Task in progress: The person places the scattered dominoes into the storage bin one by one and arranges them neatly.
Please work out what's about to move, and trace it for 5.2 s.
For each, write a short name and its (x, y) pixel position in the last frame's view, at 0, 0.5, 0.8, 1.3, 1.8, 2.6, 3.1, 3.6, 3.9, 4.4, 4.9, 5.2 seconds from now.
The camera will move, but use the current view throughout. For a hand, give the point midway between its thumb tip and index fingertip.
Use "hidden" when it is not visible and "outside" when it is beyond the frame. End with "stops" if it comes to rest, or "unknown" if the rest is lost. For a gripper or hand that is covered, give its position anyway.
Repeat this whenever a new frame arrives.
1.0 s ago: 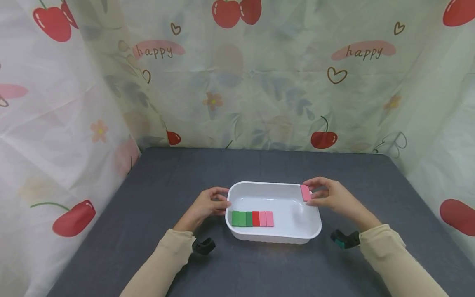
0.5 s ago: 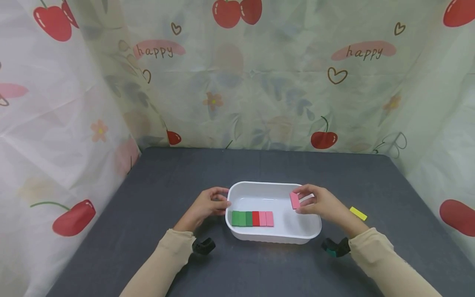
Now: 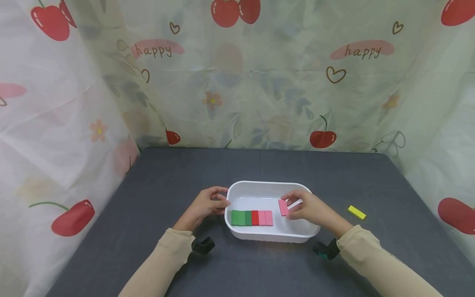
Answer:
pink domino: (284, 207) (280, 213) (279, 214) (278, 216) stops
right hand: (282, 206) (278, 211) (278, 212) (277, 215) (277, 217) (276, 217) (275, 217) (276, 217) (276, 216) (283, 205) (312, 181) (329, 178)

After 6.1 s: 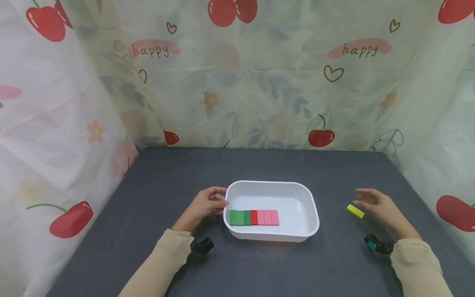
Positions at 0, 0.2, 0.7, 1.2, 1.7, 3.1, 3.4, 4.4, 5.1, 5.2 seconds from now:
yellow domino: (355, 211) (355, 211) (355, 211) (354, 210) (355, 212) (350, 205) (345, 199) (314, 196) (291, 208) (290, 208)
right hand: (349, 194) (350, 198) (350, 205) (348, 207) (349, 210) (344, 204) (339, 198) (309, 196) (290, 207) (289, 208)

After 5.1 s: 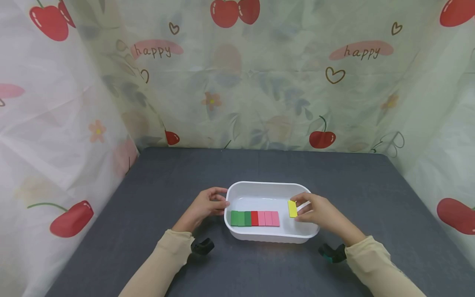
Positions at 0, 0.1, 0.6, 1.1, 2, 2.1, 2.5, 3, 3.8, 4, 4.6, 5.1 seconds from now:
yellow domino: (292, 209) (291, 210) (288, 210) (285, 213) (283, 216) stops
right hand: (291, 209) (290, 209) (286, 210) (283, 212) (282, 215) stops

